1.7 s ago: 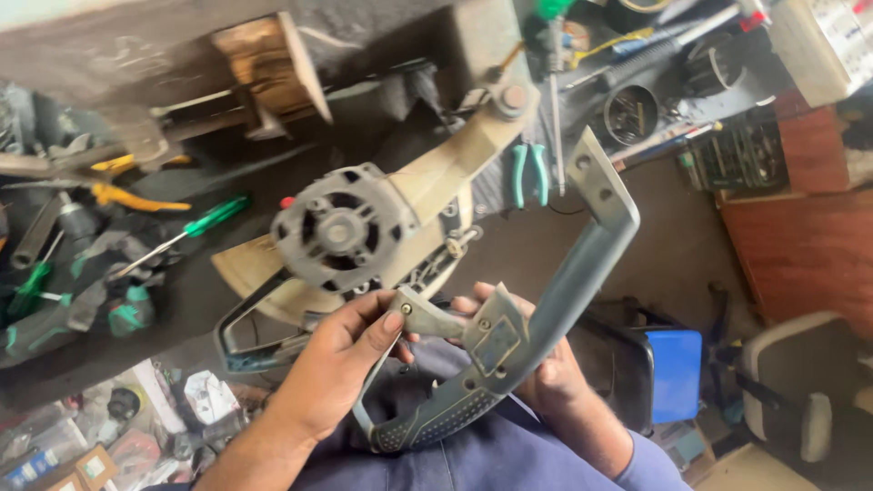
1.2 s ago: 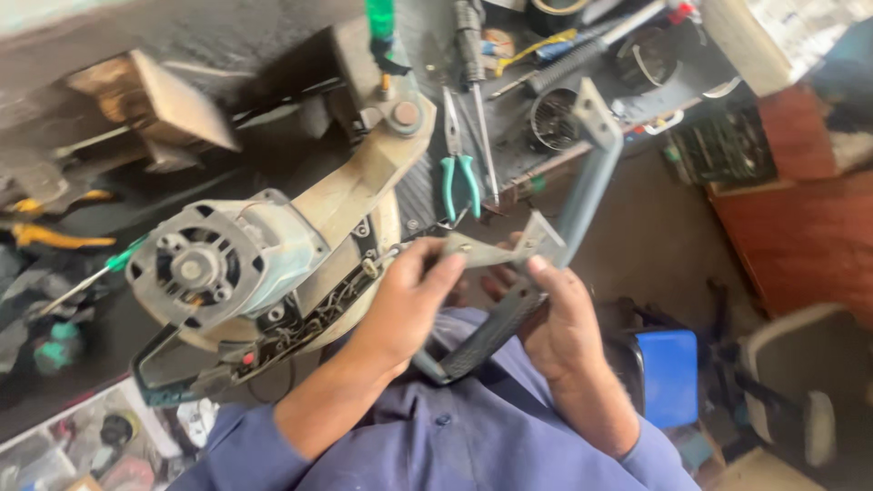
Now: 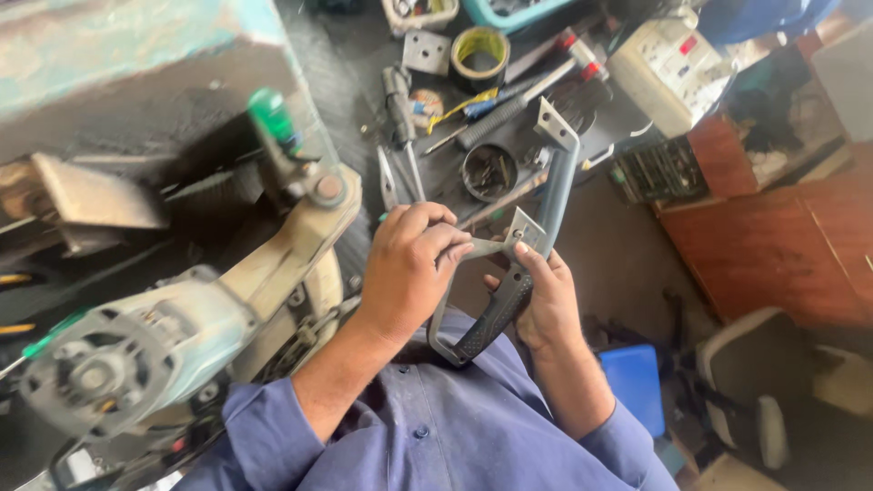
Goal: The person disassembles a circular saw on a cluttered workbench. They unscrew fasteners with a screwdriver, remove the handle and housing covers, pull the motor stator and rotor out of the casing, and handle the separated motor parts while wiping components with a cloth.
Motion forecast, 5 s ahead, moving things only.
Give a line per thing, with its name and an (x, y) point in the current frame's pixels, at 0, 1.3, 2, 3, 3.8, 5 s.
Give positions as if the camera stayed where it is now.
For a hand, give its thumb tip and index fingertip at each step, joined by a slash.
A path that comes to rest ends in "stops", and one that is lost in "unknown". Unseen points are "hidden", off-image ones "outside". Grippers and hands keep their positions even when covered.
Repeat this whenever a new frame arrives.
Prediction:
grey-blue handle cover half: (525, 270) (613, 88) (569, 75) stops
handle half with switch and wiring: (164, 447) (164, 447) (164, 447) (265, 383) (264, 387) (214, 436)
left hand: (468, 248)/(463, 238) (470, 186)/(475, 163) outside (205, 324)/(227, 333) (178, 345)/(167, 328) (322, 357)/(320, 316)
right hand: (522, 248)/(512, 234) (635, 59)/(616, 46) (525, 171)/(521, 168) (372, 254)/(359, 266) (364, 264)/(352, 275) (349, 297)/(338, 304)

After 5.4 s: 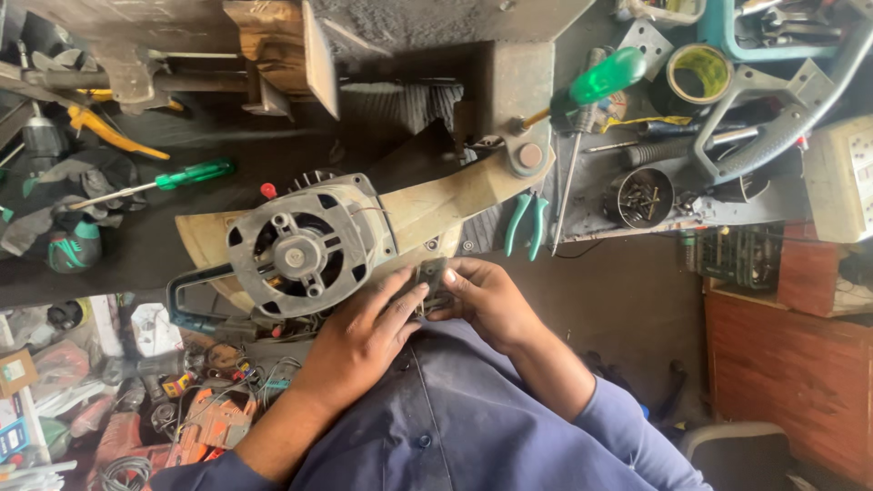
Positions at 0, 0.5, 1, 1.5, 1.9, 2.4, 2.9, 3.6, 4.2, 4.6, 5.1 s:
handle half with switch and wiring: (266, 325) (346, 322) (327, 329) (292, 311) (293, 314) (265, 323) (259, 326) (281, 325) (279, 330) (276, 328) (271, 327)
teal-handled long-nose pliers: (529, 211) (529, 211) (529, 211) (529, 211) (529, 211) (529, 211) (529, 211) (536, 200) (593, 283) (516, 331) (502, 330)
left hand: (412, 330)/(417, 287) (332, 315)/(325, 302) (269, 323)/(236, 299) (273, 366)/(275, 357) (284, 369)/(282, 373) (277, 377)/(270, 371) (275, 382)/(252, 358) (436, 320)/(440, 299) (444, 310)/(444, 284) (449, 308)/(447, 267) (455, 309)/(454, 276)
right hand: (445, 274)/(425, 269) (441, 278)/(437, 288) (456, 292)/(449, 279) (458, 311)/(459, 312) (469, 317)/(475, 313) (457, 326)/(474, 316) (444, 325)/(450, 310) (529, 253)/(491, 234) (656, 282)/(621, 272) (547, 378)/(546, 347) (546, 380)/(531, 352)

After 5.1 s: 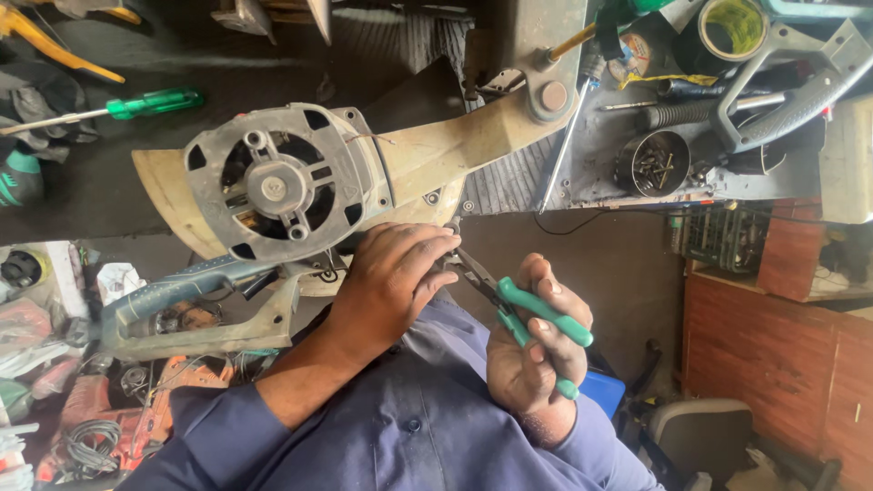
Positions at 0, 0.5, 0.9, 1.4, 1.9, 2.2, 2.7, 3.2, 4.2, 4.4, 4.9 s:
handle half with switch and wiring: (245, 286) (245, 286) (248, 288) (255, 278) (258, 279) (272, 271) (274, 268) (290, 266) (292, 290) stops
teal-handled long-nose pliers: (507, 297) (505, 296) (502, 300) (495, 299) (509, 291) (611, 243) (650, 104) (636, 75) stops
left hand: (451, 276)/(452, 239) (449, 271)/(460, 240) (456, 261)/(462, 234) (458, 254)/(464, 233) (457, 272)/(455, 232) (462, 278)/(459, 248) (447, 278)/(443, 246) (205, 312)/(98, 306) (176, 244)/(148, 212) (182, 245)/(168, 215) (176, 244)/(159, 213)
right hand: (547, 354)/(533, 323) (569, 403)/(557, 342) (593, 350)/(556, 320) (566, 332)/(545, 309) (590, 325)/(584, 288) (772, 228)/(723, 217) (687, 39)/(707, 28) (495, 252)/(492, 216) (472, 248)/(486, 239) (463, 253)/(469, 242) (460, 243)/(462, 234)

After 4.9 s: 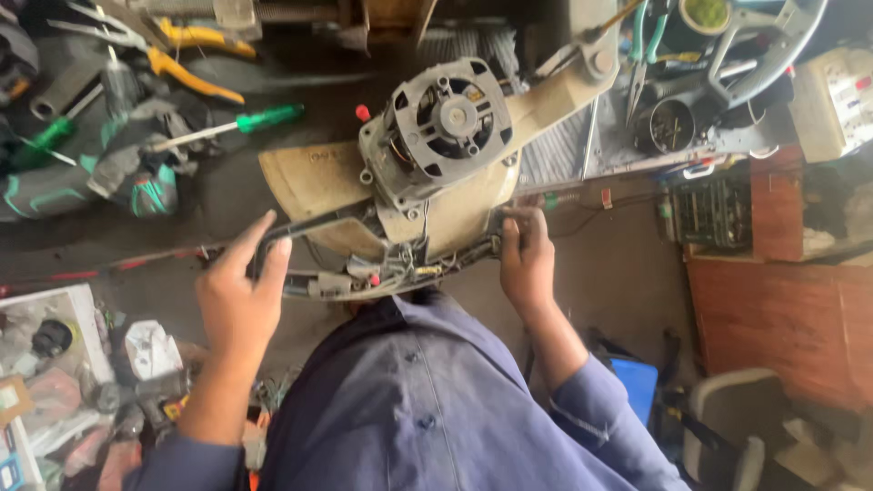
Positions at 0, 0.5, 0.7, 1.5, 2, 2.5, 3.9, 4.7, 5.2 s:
handle half with switch and wiring: (382, 270) (382, 263) (363, 254) (364, 264) (375, 270) (381, 274) (387, 270) (378, 271) (403, 273)
left hand: (283, 240)/(267, 214) (352, 292)/(349, 279) (402, 286)/(399, 269) (394, 299)/(389, 289) (409, 303)/(396, 307) (414, 307)/(392, 326) (377, 299)/(373, 283) (400, 316)/(371, 333) (292, 293)/(293, 237)
right hand: (511, 222)/(510, 216) (459, 276)/(467, 263) (424, 287)/(433, 264) (411, 292)/(406, 266) (414, 298)/(409, 284) (429, 297)/(438, 290) (399, 312)/(393, 278) (417, 307)/(394, 290) (422, 272)/(402, 268)

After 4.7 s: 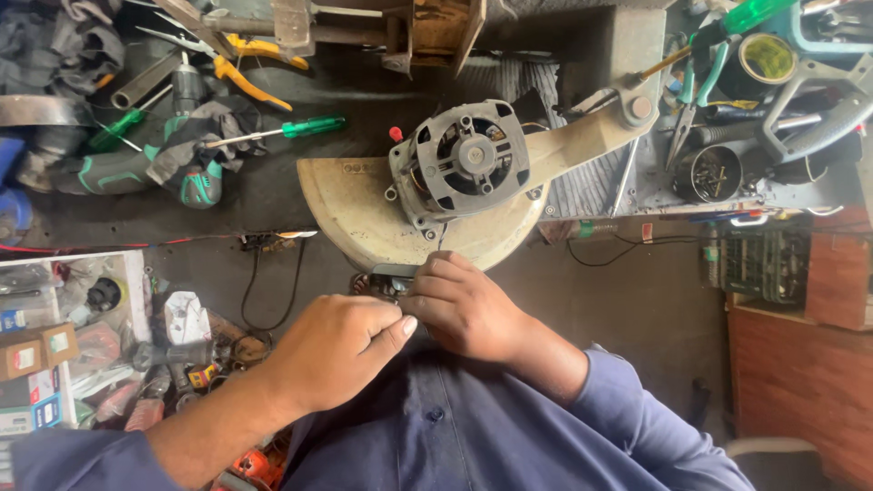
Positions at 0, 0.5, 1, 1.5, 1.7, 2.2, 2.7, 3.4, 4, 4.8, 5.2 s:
handle half with switch and wiring: (391, 282) (415, 289) (410, 299) (330, 284) (356, 303) (312, 287) (354, 278) (368, 278) (365, 281) (370, 265) (371, 263)
long thin grey wire: hidden hidden (420, 316) (315, 341) (281, 387) (199, 313) (206, 300) (268, 314) (268, 314) (248, 306) (269, 287)
left hand: (407, 329)/(377, 341) (306, 294)/(313, 244) (414, 329)/(390, 337) (240, 383)/(270, 367) (120, 429)/(165, 407) outside/(37, 366) (51, 284)/(56, 298) (216, 269)/(207, 248) (235, 337)/(214, 302) (177, 343)/(171, 330) (149, 314)/(123, 300)
right hand: (426, 322)/(405, 302) (434, 289)/(415, 283) (442, 320)/(443, 310) (489, 280)/(505, 258) (433, 326)/(433, 312) (348, 355)/(363, 280) (379, 322)/(394, 258) (406, 315)/(411, 267) (401, 318)/(409, 268) (435, 295)/(416, 271) (428, 292)/(432, 279)

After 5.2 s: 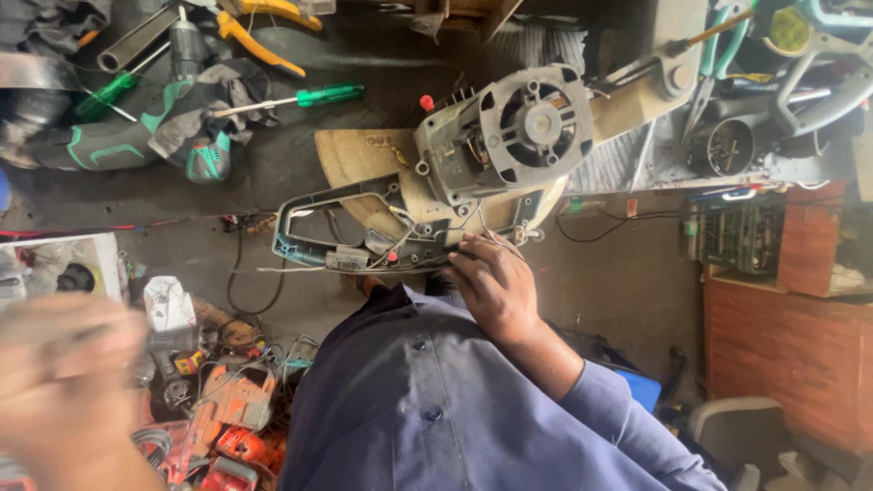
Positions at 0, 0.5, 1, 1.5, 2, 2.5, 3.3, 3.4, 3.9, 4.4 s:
handle half with switch and wiring: (389, 243) (399, 239) (396, 244) (413, 245) (407, 224) (409, 239) (403, 240) (406, 239) (408, 238) (431, 317)
short wire piece with yellowish sleeve: hidden hidden hidden hidden hidden (437, 286) (386, 271) (353, 263) (351, 278) hidden
left hand: (168, 303)/(139, 288) (399, 240)/(388, 225) (359, 282)/(390, 219) (370, 295)/(400, 238) (438, 260)/(431, 254) (437, 300)/(413, 298) (396, 286)/(395, 289) (367, 284)/(376, 290) (344, 270)/(356, 269) (140, 362)/(94, 354)
right hand: (447, 271)/(453, 258) (425, 262)/(421, 229) (431, 239)/(436, 233) (455, 261)/(462, 253) (458, 270)/(460, 255) (439, 315)/(469, 291) (541, 267)/(520, 271) (559, 275)/(534, 262) (486, 267)/(495, 220) (525, 310)/(512, 281)

